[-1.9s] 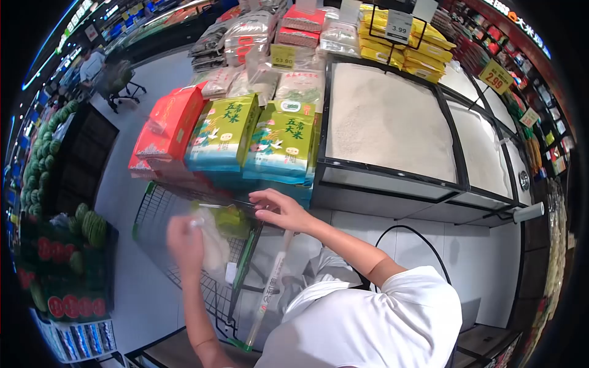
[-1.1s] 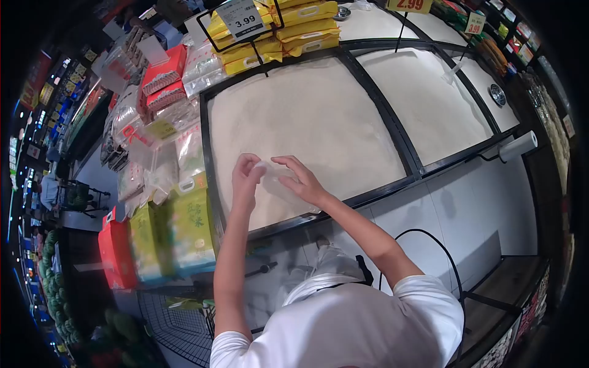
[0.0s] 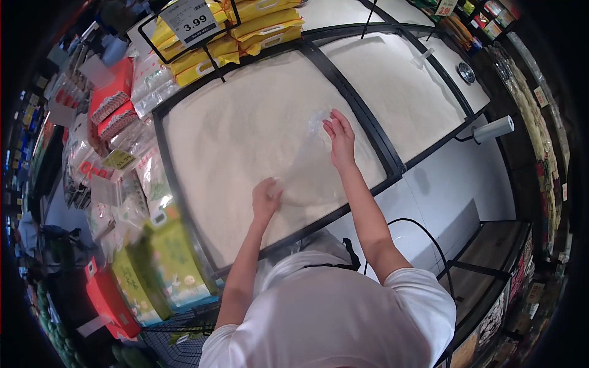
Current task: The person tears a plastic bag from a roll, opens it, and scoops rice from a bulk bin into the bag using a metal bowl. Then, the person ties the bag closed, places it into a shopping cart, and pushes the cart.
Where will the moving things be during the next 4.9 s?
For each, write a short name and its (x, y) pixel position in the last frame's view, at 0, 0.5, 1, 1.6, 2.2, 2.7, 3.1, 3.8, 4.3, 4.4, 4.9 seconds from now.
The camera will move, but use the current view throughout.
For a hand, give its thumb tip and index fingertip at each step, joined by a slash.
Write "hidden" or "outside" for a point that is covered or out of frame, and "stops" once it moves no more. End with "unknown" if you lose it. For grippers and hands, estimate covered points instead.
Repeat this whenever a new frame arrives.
clear plastic rice bag: (308, 173) (307, 188) (301, 157) (287, 126) (283, 96) (274, 96) (274, 95) (269, 93) (311, 113) (249, 132) (223, 233)
left hand: (282, 193)/(271, 178) (278, 205)/(282, 179) (273, 156)/(270, 159) (249, 112)/(246, 110) (242, 86)/(236, 81) (226, 80)/(219, 78) (216, 81)/(211, 75) (221, 82)/(209, 78) (244, 101)/(240, 102) (226, 128)/(225, 126) (211, 262)/(202, 259)
right hand: (334, 120)/(332, 111) (324, 203)/(330, 199) (326, 151)/(325, 151) (318, 100)/(315, 95) (324, 57)/(325, 57) (321, 60)/(322, 59) (321, 50)/(323, 49) (316, 52)/(324, 51) (253, 144)/(240, 94) (261, 145)/(247, 113) (241, 228)/(223, 226)

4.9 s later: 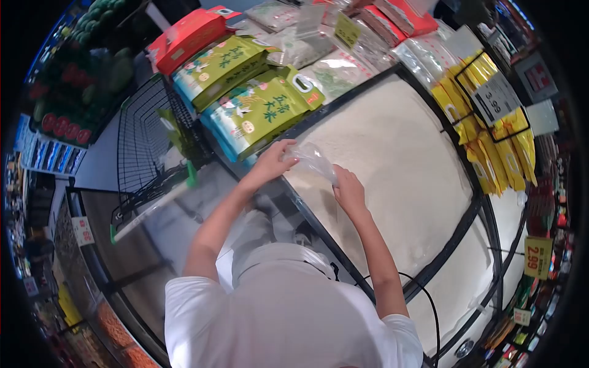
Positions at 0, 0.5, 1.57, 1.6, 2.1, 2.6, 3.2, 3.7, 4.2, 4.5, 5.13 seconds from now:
clear plastic rice bag: (313, 161) (319, 179) stops
clear plastic rice bag: hidden (156, 155) (171, 155) (171, 156) (141, 141) (196, 124) (420, 219) (389, 242) (379, 238) stops
left hand: (297, 160)/(295, 147) (169, 142)/(165, 142) (173, 162)/(168, 164) (172, 162)/(168, 165) (135, 140)/(134, 144) (150, 106)/(160, 105) (401, 197)/(404, 194) (386, 228)/(389, 225) stops
right hand: (336, 185)/(336, 167) (299, 170)/(322, 156) (346, 299)/(351, 309) (347, 299)/(352, 309) (427, 253)/(429, 259) (374, 259)/(374, 253) (271, 331)/(269, 326) (389, 236)/(396, 232) (381, 234)/(388, 232) (380, 237)/(390, 236) (382, 240)/(390, 239)

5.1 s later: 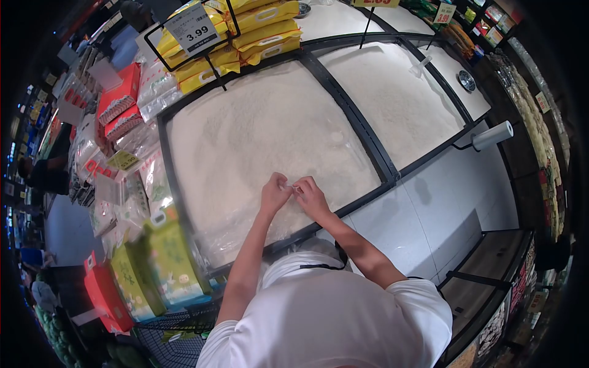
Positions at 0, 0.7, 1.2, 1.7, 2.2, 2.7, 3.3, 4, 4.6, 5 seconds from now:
clear plastic rice bag: (291, 201) (292, 200) (292, 202) (293, 201) (293, 201) (295, 198) (294, 201) (295, 200) (305, 191) (315, 184)
left hand: (290, 186)/(284, 181) (290, 187)/(284, 184) (290, 188)/(285, 184) (291, 185)/(288, 179) (289, 185)/(286, 180) (291, 184)/(288, 179) (290, 185)/(290, 181) (292, 187)/(292, 184) (300, 196)/(299, 189) (294, 188)/(289, 184)
right hand: (296, 193)/(296, 184) (297, 189)/(296, 183) (300, 191)/(298, 188) (300, 190)/(298, 184) (299, 190)/(296, 185) (300, 187)/(299, 184) (300, 189)/(298, 184) (298, 192)/(300, 189) (307, 172)/(305, 167) (347, 162)/(349, 152)

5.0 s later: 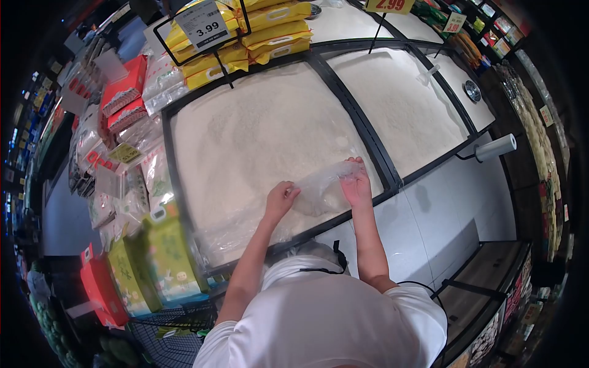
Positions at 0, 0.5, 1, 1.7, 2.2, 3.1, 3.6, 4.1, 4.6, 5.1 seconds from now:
clear plastic rice bag: (320, 189) (312, 190) (304, 173) (294, 135) (294, 119) (297, 122) (300, 113) (295, 114) (269, 108) (228, 202)
left hand: (299, 191)/(293, 187) (286, 204)/(279, 186) (279, 181)/(271, 183) (254, 125)/(255, 127) (249, 101)/(250, 99) (246, 103)/(245, 102) (241, 87)/(240, 86) (240, 91)/(238, 88) (274, 106)/(262, 90) (188, 211)/(186, 207)
right hand: (353, 168)/(355, 159) (325, 213)/(330, 192) (325, 183)/(332, 183) (335, 107)/(331, 103) (340, 87)/(336, 81) (345, 89)/(347, 87) (355, 78)/(359, 79) (354, 75)/(354, 75) (275, 105)/(281, 82) (278, 177)/(268, 175)

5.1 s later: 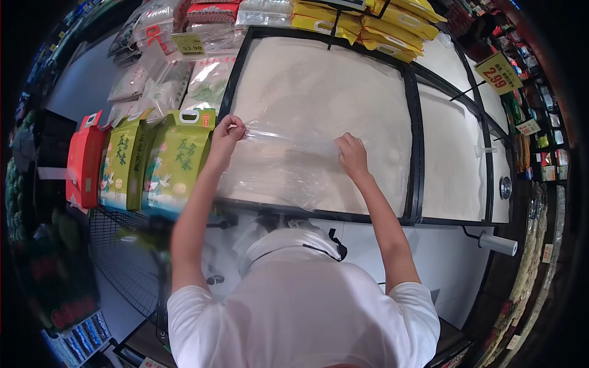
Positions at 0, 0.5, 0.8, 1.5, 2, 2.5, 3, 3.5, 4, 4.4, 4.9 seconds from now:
clear plastic rice bag: (269, 184) (269, 184) (269, 184) (271, 162) (292, 157) (316, 144) (350, 149) (338, 171) (483, 203) stops
clear plastic rice bag: (287, 143) (264, 167) (261, 169) (284, 155) (408, 160) (459, 169) (460, 178) stops
left hand: (243, 127)/(243, 122) (232, 174)/(237, 145) (227, 163)/(234, 157) (227, 157)/(235, 136) (249, 150)/(251, 144) (279, 168)/(275, 148) (302, 172)/(298, 147) (306, 160)/(297, 139) (380, 179)/(383, 163) (476, 243)/(484, 233) (506, 254)/(511, 241)
right hand: (343, 150)/(336, 142) (280, 187)/(283, 156) (277, 186)/(280, 164) (318, 170)/(317, 157) (410, 190)/(411, 189) (448, 190)/(464, 193) (429, 216)/(441, 212) (420, 251)/(427, 245) (440, 264)/(445, 261) (470, 277)/(470, 274) (508, 256)/(506, 252)

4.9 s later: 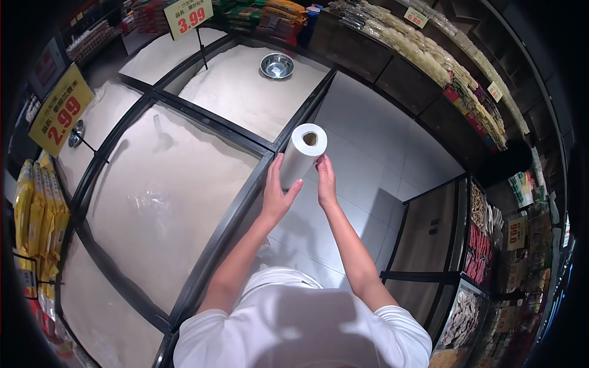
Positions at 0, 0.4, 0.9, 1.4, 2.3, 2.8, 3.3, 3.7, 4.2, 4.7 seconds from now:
roll of plastic bags: (303, 154) (304, 156) (292, 169) (292, 167) (289, 159) (290, 161) (293, 167) (294, 188) stops
empty clear plastic bag: hidden hidden hidden hidden (285, 124) (291, 107) (279, 124) (286, 105) (297, 73) (282, 54)
left hand: (301, 182)/(280, 155) (305, 139)/(299, 130) (300, 129)/(294, 128) (317, 126)/(296, 119) (333, 118)/(319, 118) (309, 109)/(306, 114) (315, 115)/(312, 116) (325, 93)/(322, 88) (314, 81)/(295, 75) (291, 61)/(288, 61)
right hand: (324, 159)/(318, 152) (321, 127)/(304, 128) (309, 125)/(297, 131) (293, 128)/(291, 135) (276, 97)/(275, 102) (291, 75)/(288, 80) (283, 79)/(281, 82) (301, 64)/(299, 66) (296, 65)/(294, 67) (293, 51)/(288, 53)

